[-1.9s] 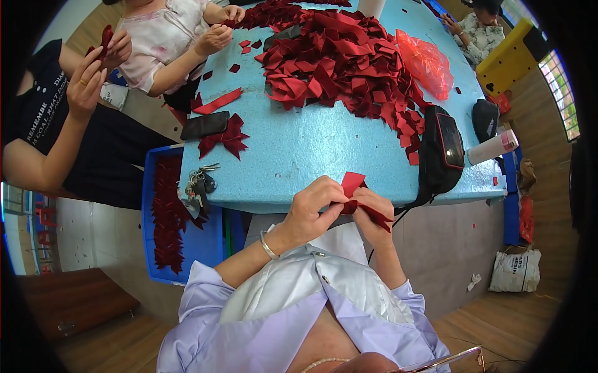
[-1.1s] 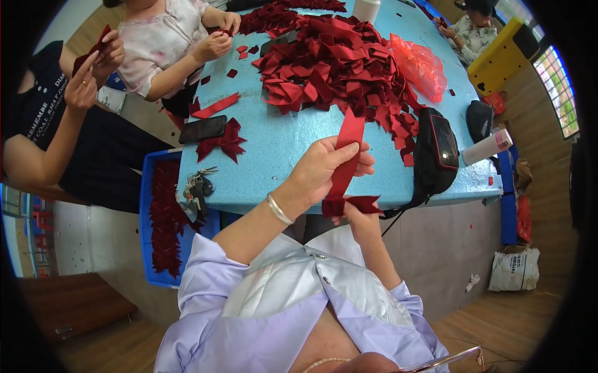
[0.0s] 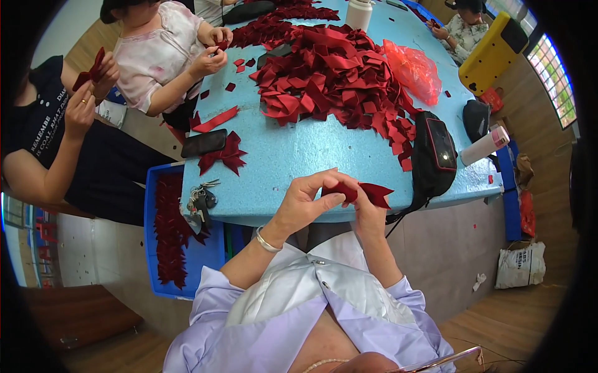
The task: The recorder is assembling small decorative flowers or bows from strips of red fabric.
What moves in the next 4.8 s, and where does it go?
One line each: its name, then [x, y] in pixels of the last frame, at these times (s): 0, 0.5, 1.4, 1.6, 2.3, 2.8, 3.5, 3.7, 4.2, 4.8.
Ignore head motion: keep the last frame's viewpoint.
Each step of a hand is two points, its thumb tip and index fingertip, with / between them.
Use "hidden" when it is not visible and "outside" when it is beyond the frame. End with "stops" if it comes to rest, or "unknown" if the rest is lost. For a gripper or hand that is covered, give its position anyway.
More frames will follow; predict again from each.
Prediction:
red velvet ribbon bow: [349, 193] [342, 192] [339, 195] [339, 197] [338, 201] [338, 204] [336, 207] stops
left hand: [343, 200]/[344, 196] [328, 193]/[327, 184] [325, 199]/[325, 195] [327, 199]/[324, 197] [328, 205]/[322, 202] [326, 208]/[320, 204] [328, 210]/[319, 207] [328, 210]/[322, 207] [331, 213]/[324, 208] [329, 209]/[334, 203]
right hand: [359, 185]/[353, 184] [349, 188]/[342, 188] [343, 195]/[334, 195] [343, 198]/[336, 197] [341, 204]/[335, 201] [339, 208]/[335, 204] stops

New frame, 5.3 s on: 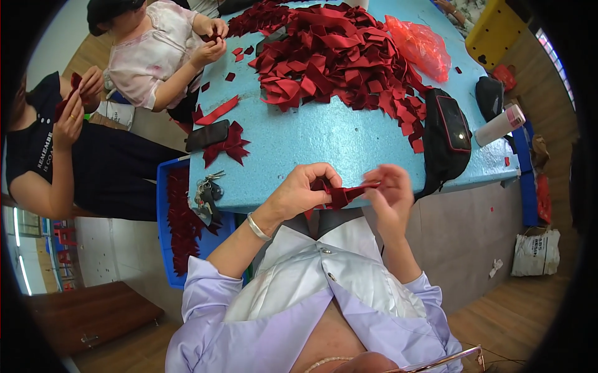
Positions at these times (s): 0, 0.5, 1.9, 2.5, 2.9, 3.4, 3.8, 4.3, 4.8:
red velvet ribbon bow: [340, 197] [341, 198] [346, 198] [344, 197] [342, 194] [339, 191] [338, 187] [336, 183] [329, 188]
left hand: [335, 199]/[336, 189] [339, 202]/[335, 190] [341, 203]/[341, 189] [340, 197]/[341, 193] [339, 197]/[341, 189] [333, 201]/[342, 186] [329, 198]/[345, 173] [330, 194]/[341, 164] [316, 196]/[340, 182]
right hand: [364, 192]/[368, 181] [355, 204]/[355, 195] [355, 203]/[356, 198] [348, 201]/[351, 195] [350, 199]/[349, 193] [349, 194]/[346, 192] [349, 190]/[347, 188] [346, 188]/[344, 185] [343, 193]/[340, 189]

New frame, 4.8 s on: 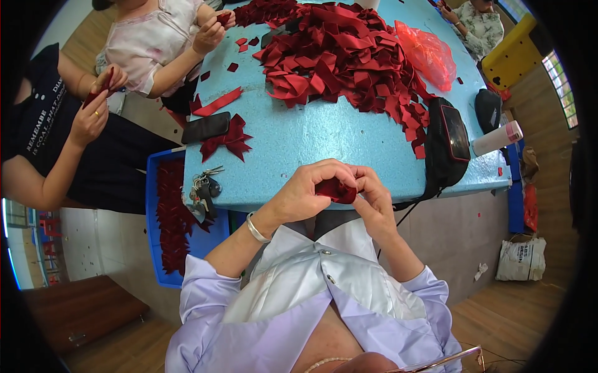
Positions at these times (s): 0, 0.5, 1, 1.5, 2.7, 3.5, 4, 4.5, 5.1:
red velvet ribbon bow: [337, 190] [333, 197] [331, 200] [332, 208] [321, 188] [320, 182] stops
left hand: [324, 198]/[351, 185] [321, 205]/[345, 198] [324, 209]/[344, 204] [325, 218]/[336, 210] [323, 200]/[331, 185] [317, 196]/[324, 180] [317, 194]/[321, 179] [319, 190]/[322, 176] [315, 195]/[317, 169]
right hand: [351, 196]/[348, 191] [352, 203]/[353, 197] [357, 206]/[357, 199] [359, 213]/[355, 207] [348, 191]/[344, 184] [350, 187]/[350, 179] [345, 188]/[346, 182] [350, 187]/[344, 180] [344, 190]/[342, 179]

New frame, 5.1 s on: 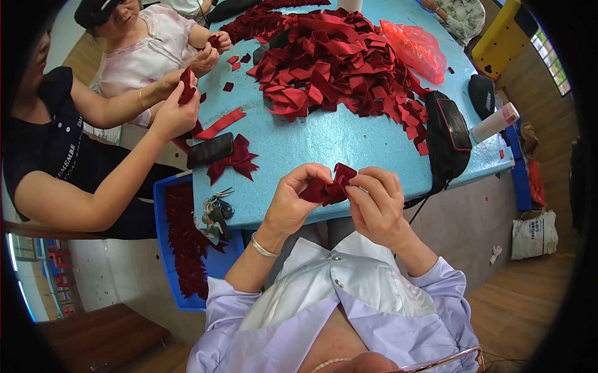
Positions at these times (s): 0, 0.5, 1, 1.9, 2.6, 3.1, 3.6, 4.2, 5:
red velvet ribbon bow: [331, 189] [329, 194] [331, 195] [330, 196] [329, 198] [329, 199] [333, 200] [338, 206] [345, 206]
left hand: [329, 206]/[327, 180] [333, 208]/[332, 190] [333, 207]/[331, 191] [333, 209]/[331, 191] [334, 209]/[330, 194] [331, 206]/[325, 193] [328, 206]/[324, 195] [337, 213]/[331, 203] [337, 216]/[332, 203]
right hand: [356, 197]/[353, 187] [350, 200]/[349, 189] [353, 199]/[352, 190] [352, 200]/[350, 192] [350, 202]/[348, 194] [357, 204]/[355, 196] [362, 205]/[363, 195] [361, 210]/[360, 204] [366, 210]/[366, 203]

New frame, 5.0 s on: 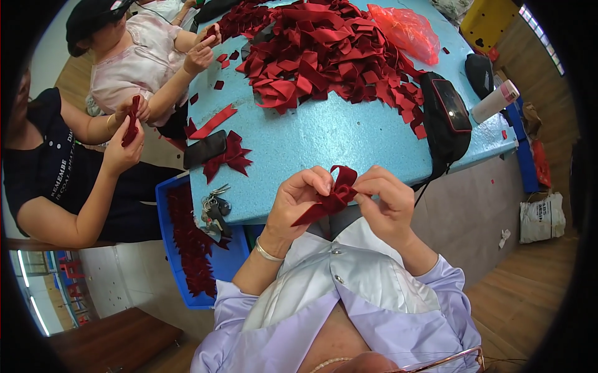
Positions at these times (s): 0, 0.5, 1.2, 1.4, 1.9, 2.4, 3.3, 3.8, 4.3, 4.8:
red velvet ribbon bow: [336, 197] [342, 194] [349, 190] [351, 188] [355, 190] [357, 194] [362, 197] [364, 199] [367, 199] [371, 194]
left hand: [328, 207]/[323, 195] [336, 206]/[333, 192] [346, 202]/[345, 188] [346, 199]/[344, 184] [352, 203]/[356, 188] [343, 205]/[355, 192] [354, 206]/[361, 192] [363, 209]/[366, 191] [363, 210]/[369, 192] [359, 199]/[353, 176]
right hand: [360, 200]/[358, 192] [359, 195]/[358, 180] [367, 186]/[368, 175] [368, 185]/[371, 173] [371, 189]/[371, 182] [368, 192]/[369, 185] [369, 195]/[376, 190] [375, 188]/[379, 184] [378, 190]/[380, 182] [386, 189]/[376, 175]

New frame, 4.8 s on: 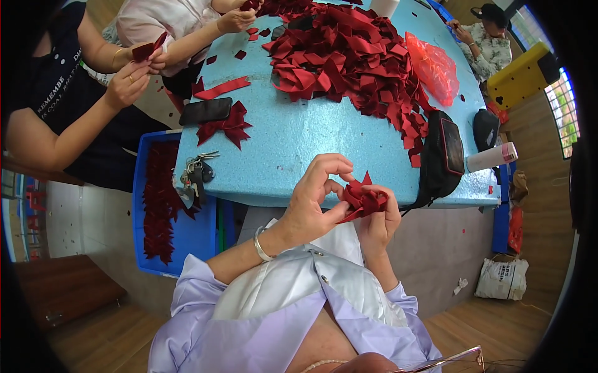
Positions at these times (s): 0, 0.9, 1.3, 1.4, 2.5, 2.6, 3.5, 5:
red velvet ribbon bow: [362, 200] [356, 195] [351, 199] [348, 201] [349, 207] [350, 207] [349, 199] [344, 200]
left hand: [350, 200]/[352, 176] [340, 194]/[336, 182] [337, 191]/[337, 178] [339, 192]/[338, 177] [339, 203]/[340, 192] [341, 205]/[341, 196] [333, 191]/[333, 189] [335, 193]/[328, 187]
right hand: [376, 200]/[369, 184] [365, 201]/[364, 193] [364, 200]/[366, 192] [361, 203]/[361, 197] [358, 210]/[357, 205] [358, 209]/[357, 203] [355, 202]/[359, 196] [354, 196]/[358, 196]

